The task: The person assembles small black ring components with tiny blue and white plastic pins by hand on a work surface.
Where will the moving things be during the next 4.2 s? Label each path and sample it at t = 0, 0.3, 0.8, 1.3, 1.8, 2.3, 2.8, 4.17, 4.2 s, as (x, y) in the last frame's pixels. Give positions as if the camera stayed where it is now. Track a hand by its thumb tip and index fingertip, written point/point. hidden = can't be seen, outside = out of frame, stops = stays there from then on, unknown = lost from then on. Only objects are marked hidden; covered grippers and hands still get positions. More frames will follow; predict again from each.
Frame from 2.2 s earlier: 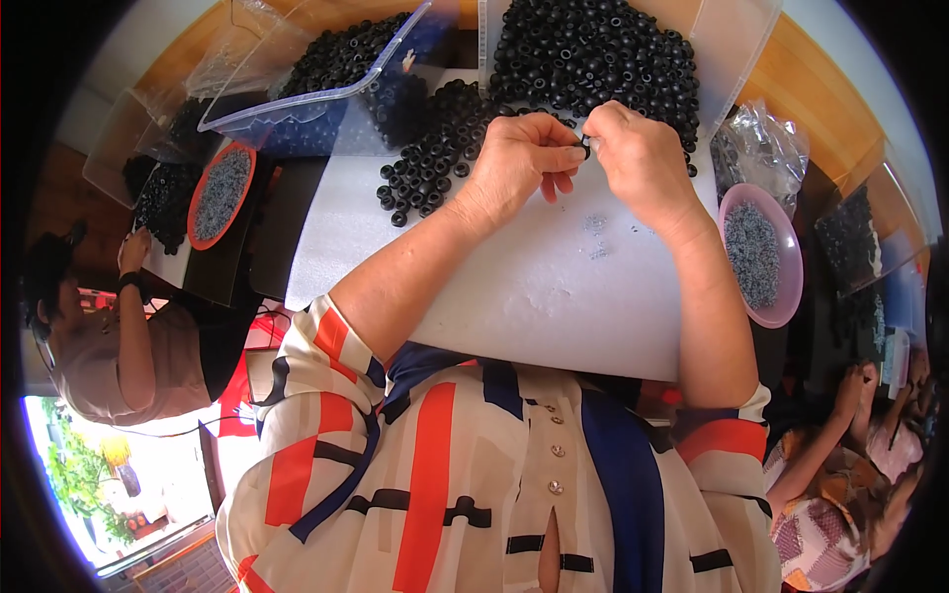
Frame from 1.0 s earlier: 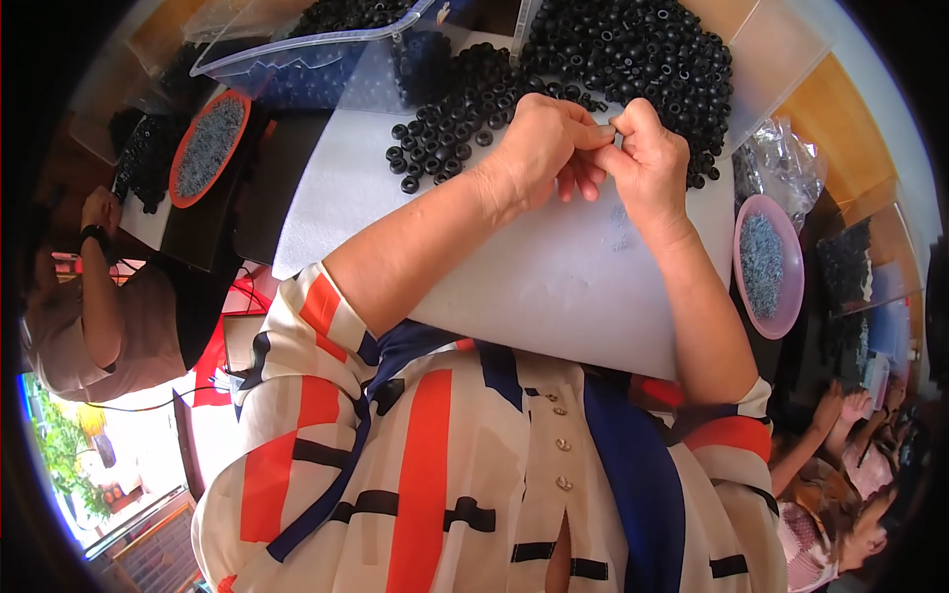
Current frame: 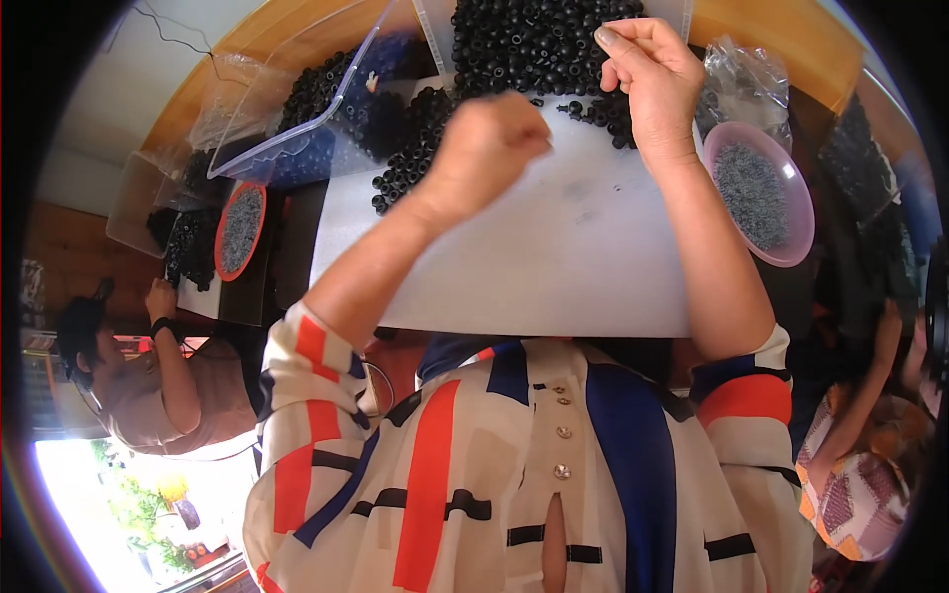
left hand: (537, 143)/(535, 132) (573, 174)/(568, 167) (522, 107)/(533, 112) (523, 111)/(537, 117) (610, 148)/(631, 125) (586, 141)/(592, 131) (512, 194)/(532, 174) (522, 112)/(524, 113) (524, 110)/(526, 112)
right hand: (600, 35)/(602, 35) (588, 41)/(591, 39) (545, 104)/(539, 99) (540, 114)/(542, 114) (644, 37)/(644, 41) (644, 37)/(644, 45) (622, 44)/(624, 50) (545, 92)/(549, 94) (544, 92)/(548, 94)

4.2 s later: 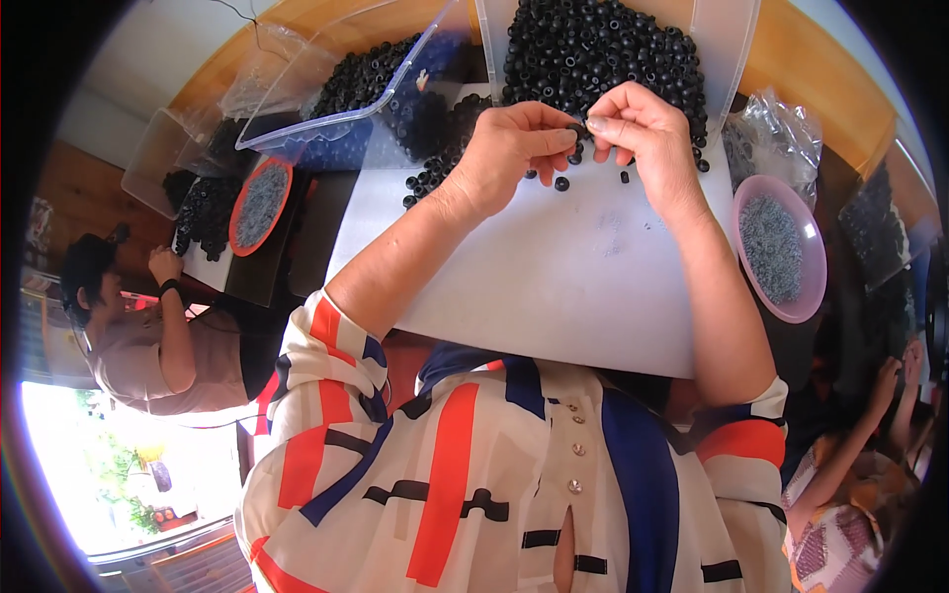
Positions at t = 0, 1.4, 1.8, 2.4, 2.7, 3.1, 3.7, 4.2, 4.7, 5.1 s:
black plastic ring: (575, 132) (573, 158) (567, 164) (564, 156) (560, 143) (564, 148) (565, 131) (570, 144) (559, 138) (561, 144)
left hand: (571, 135)/(572, 137) (573, 171)/(575, 158) (569, 177)/(567, 167) (561, 163)/(562, 157) (559, 151)/(558, 151) (565, 155)/(561, 156) (554, 135)/(566, 148) (562, 142)/(571, 148) (554, 142)/(558, 150) (553, 141)/(555, 148)
right hand: (595, 121)/(597, 124) (589, 148)/(600, 143) (588, 158)/(587, 154) (581, 162)/(572, 148) (582, 153)/(582, 142) (577, 154)/(572, 137) (573, 150)/(574, 126) (572, 153)/(576, 131) (652, 126)/(656, 119) (668, 178)/(673, 173)

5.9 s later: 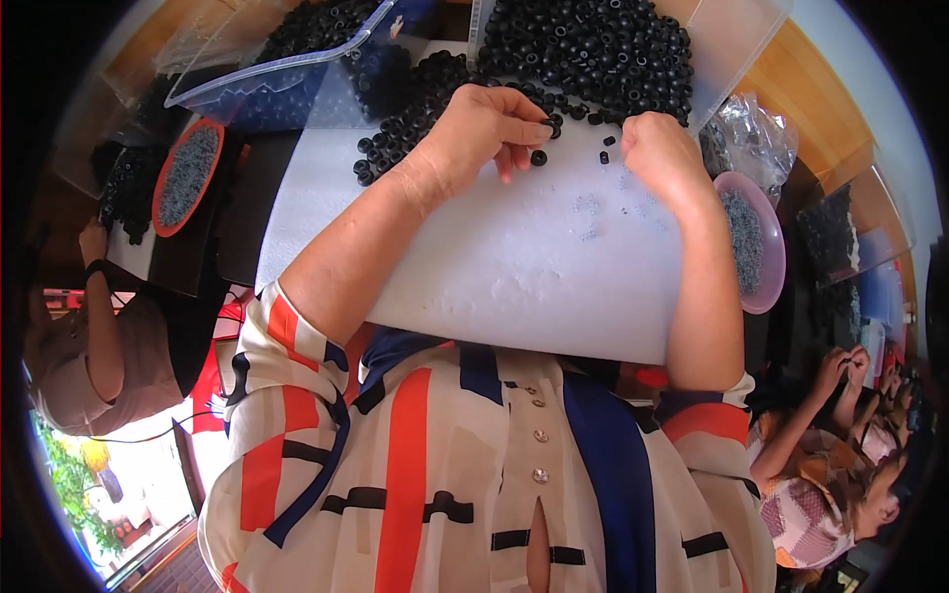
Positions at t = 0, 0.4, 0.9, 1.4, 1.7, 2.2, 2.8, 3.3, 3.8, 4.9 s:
black plastic ring: (552, 127) (552, 127) (541, 108) (548, 114) (549, 116) hidden hidden hidden (521, 80) (560, 125)
left hand: (546, 131)/(543, 129) (549, 132)/(547, 130) (539, 113)/(537, 117) (543, 117)/(539, 120) (544, 118)/(540, 121) (504, 66)/(515, 77) (495, 65)/(506, 80) (502, 74)/(514, 84) (502, 76)/(516, 89) (554, 131)/(552, 133)
right hand: (643, 154)/(635, 151) (631, 164)/(624, 156) (639, 159)/(627, 152) (613, 162)/(604, 153) (610, 159)/(596, 150) (492, 155)/(489, 140) (476, 153)/(478, 140) (477, 151)/(482, 152) (486, 144)/(486, 141) (568, 112)/(566, 117)

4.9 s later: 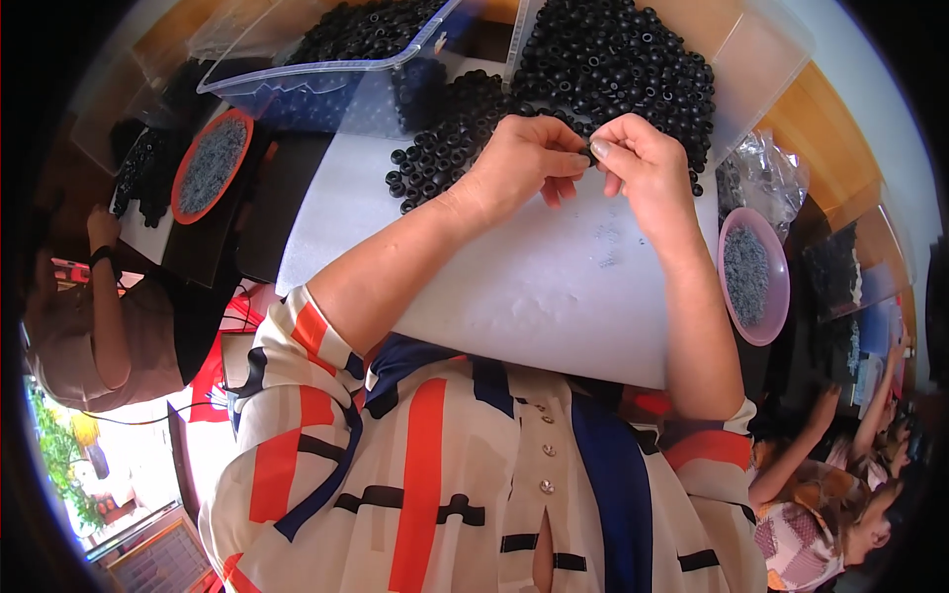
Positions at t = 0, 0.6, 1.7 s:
right hand: (598, 142)/(595, 147) (597, 158)/(599, 161) (604, 161)/(617, 167)

